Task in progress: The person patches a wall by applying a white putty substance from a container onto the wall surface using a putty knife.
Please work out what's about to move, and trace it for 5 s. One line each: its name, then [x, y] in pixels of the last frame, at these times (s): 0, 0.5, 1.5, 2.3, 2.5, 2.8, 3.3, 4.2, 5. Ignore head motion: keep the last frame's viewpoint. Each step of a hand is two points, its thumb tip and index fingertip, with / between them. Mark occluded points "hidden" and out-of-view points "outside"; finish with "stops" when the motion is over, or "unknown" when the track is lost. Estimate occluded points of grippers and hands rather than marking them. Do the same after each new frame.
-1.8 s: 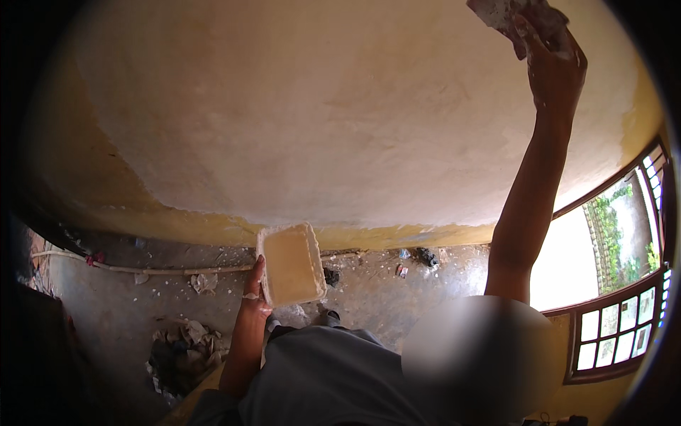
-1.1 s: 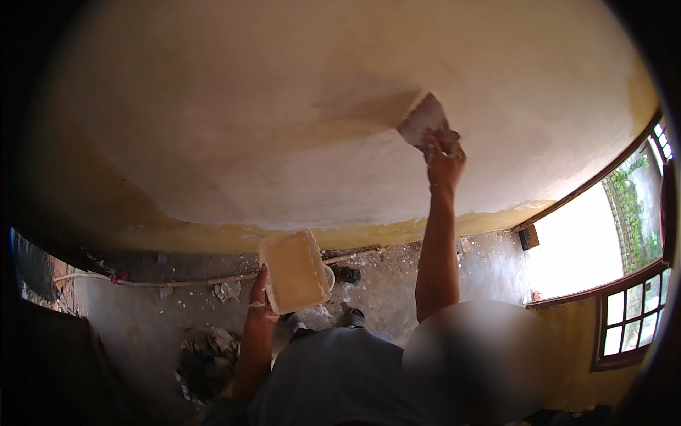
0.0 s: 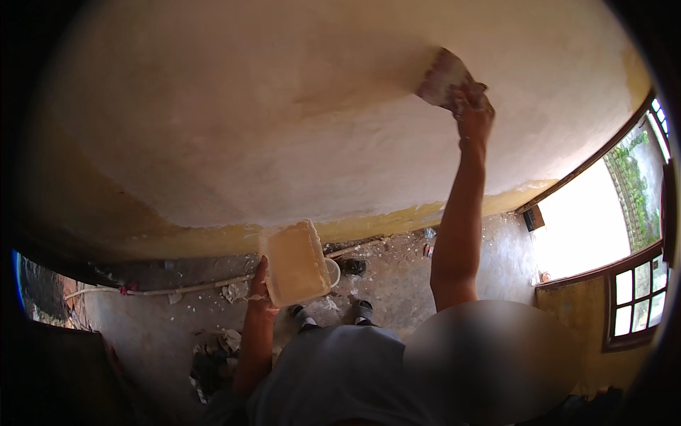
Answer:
rectangular plastic tub of putty: [295, 263] [301, 263] [302, 268] [310, 264] [313, 264] [317, 264] [323, 263] [266, 253] [267, 273]
wide putty knife: [449, 83] [301, 66] [482, 133] [486, 154] [348, 242] [332, 265] [329, 259] [314, 182] [287, 139]
left hand: [261, 258]/[279, 250] [268, 257]/[287, 248] [271, 261]/[286, 257] [282, 256]/[297, 252] [286, 253]/[305, 250] [291, 252]/[311, 250] [295, 248]/[312, 252] [228, 251]/[249, 241] [235, 274]/[252, 267]
right hand: [457, 93]/[461, 87] [317, 75]/[330, 59] [485, 139]/[488, 133] [487, 163]/[489, 160] [374, 245]/[356, 239] [364, 265]/[342, 263] [346, 265]/[328, 259] [332, 194]/[312, 184] [297, 144]/[291, 139]

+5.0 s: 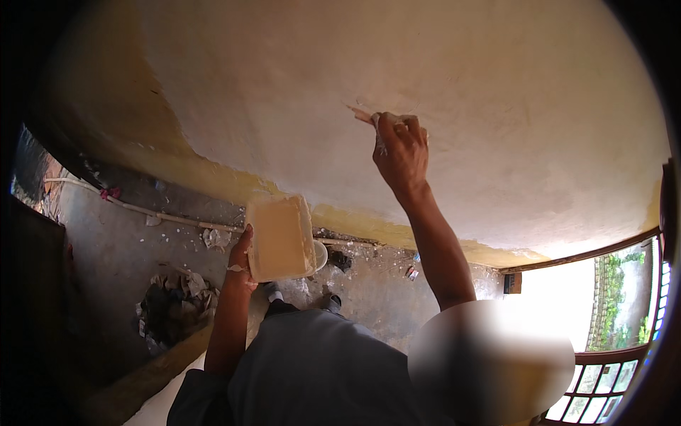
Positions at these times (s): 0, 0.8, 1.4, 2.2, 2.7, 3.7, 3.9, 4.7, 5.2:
rectangular plastic tub of putty: [280, 237] [279, 240] [285, 237] [287, 238] [290, 240] [301, 243] [311, 241] [330, 244] [324, 242]
wide putty knife: [375, 118] [408, 111] hidden hidden [401, 153] [474, 77] [609, 58] [337, 249] [334, 236]
left hand: [249, 226]/[265, 225] [249, 230]/[265, 226] [255, 226]/[272, 222] [256, 230]/[273, 226] [261, 230]/[278, 226] [274, 231]/[290, 229] [283, 226]/[300, 225] [306, 223]/[323, 229] [298, 220]/[315, 221]
right hand: [382, 127]/[379, 120] [406, 116]/[405, 106] [547, 15]/outside outside [411, 160]/[409, 158] [498, 83]/[494, 72] unknown

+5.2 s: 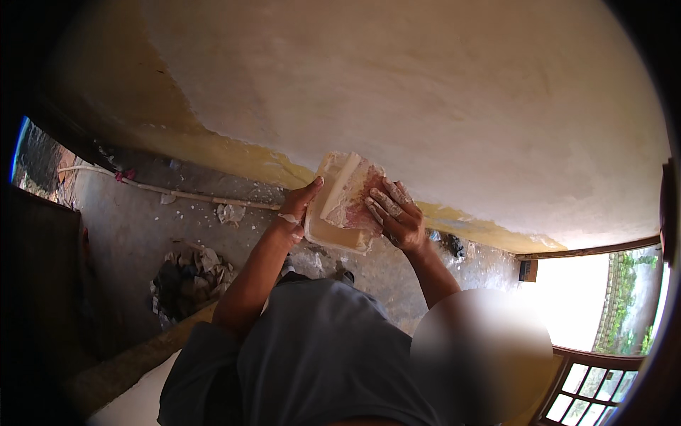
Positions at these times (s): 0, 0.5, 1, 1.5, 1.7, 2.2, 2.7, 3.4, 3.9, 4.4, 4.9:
rectangular plastic tub of putty: [344, 203] [286, 180] [270, 193] [276, 196] [278, 197] [279, 197] [284, 200] [285, 201] [288, 200] [293, 200] [296, 201]
wide putty knife: [354, 195] [367, 138] [422, 51] [375, 132] [389, 117] [450, 52] [368, 94] [349, 117] [392, 67] [415, 90] [384, 153]
left hand: [318, 179]/[335, 183] [253, 168]/[273, 167] [239, 183]/[255, 182] [245, 186]/[262, 185] [247, 185]/[265, 185] [248, 187]/[265, 185] [253, 190]/[269, 189] [256, 190]/[271, 190] [258, 189]/[276, 188] [263, 187]/[280, 185] [266, 188]/[281, 187]
right hand: [380, 214]/[370, 200] [375, 156]/[367, 137] [436, 71]/[428, 56] [381, 148]/[375, 131] [398, 131]/[392, 118] [463, 64]/[457, 56] [374, 101]/[374, 97] [355, 123]/[356, 121] [403, 76]/[403, 75] [428, 100]/[427, 98] [389, 162]/[386, 155]

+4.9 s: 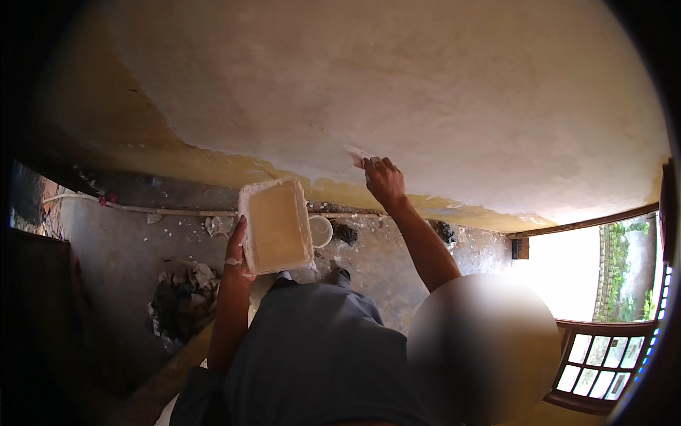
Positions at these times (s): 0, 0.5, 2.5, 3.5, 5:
rectangular plastic tub of putty: [276, 226] [267, 238] [273, 227] [272, 227] [270, 232]
wide putty knife: [364, 160] [351, 175] [479, 154] [308, 133] [363, 143]
left hand: [242, 217]/[258, 211] [234, 230]/[250, 224] [239, 220]/[256, 212] [238, 220]/[254, 211] [237, 225]/[253, 217]
right hand: [370, 168]/[366, 161] [353, 181]/[355, 179] [466, 151]/[467, 147] [318, 143]/[318, 133] [371, 156]/[374, 159]

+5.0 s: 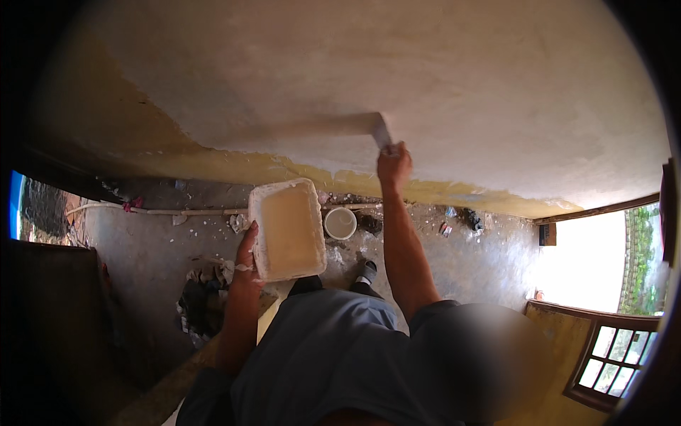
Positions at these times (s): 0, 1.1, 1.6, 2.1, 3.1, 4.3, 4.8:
rectangular plastic tub of putty: [287, 230] [304, 226] [362, 210] [378, 213] [374, 206] [361, 205] [370, 207]
wide putty knife: [382, 134] [364, 195] [372, 214] [389, 212] [392, 214] [388, 207] [376, 207]
left hand: [253, 224]/[270, 215] [270, 215]/[290, 209] [339, 192]/[358, 195] [355, 189]/[376, 197] [348, 187]/[372, 189] [338, 187]/[355, 190] [344, 186]/[367, 189]
right hand: [391, 148]/[395, 150] [392, 202]/[388, 193] [391, 226]/[380, 218] [406, 225]/[395, 217] [403, 232]/[394, 226] [405, 222]/[391, 213] [389, 222]/[375, 211]

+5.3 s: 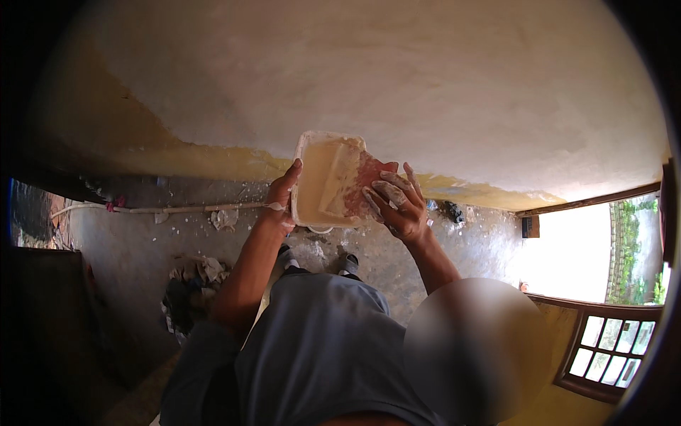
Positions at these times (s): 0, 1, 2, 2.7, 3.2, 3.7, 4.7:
rectangular plastic tub of putty: [329, 180] [277, 196] [282, 198] [285, 198] [286, 200] [289, 205] [289, 207]
wide putty knife: [354, 180] [429, 61] [406, 115] [395, 117] [383, 118] [410, 105] [347, 117]
left hand: [298, 162]/[318, 165] [242, 189]/[262, 181] [247, 191]/[266, 184] [250, 192]/[268, 184] [251, 194]/[270, 188] [256, 198]/[271, 193] [259, 200]/[272, 195]
right hand: [374, 204]/[368, 192] [444, 79]/[437, 70] [408, 128]/[404, 116] [402, 125]/[401, 120] [394, 124]/[386, 119] [420, 109]/[417, 104] [361, 129]/[362, 128]

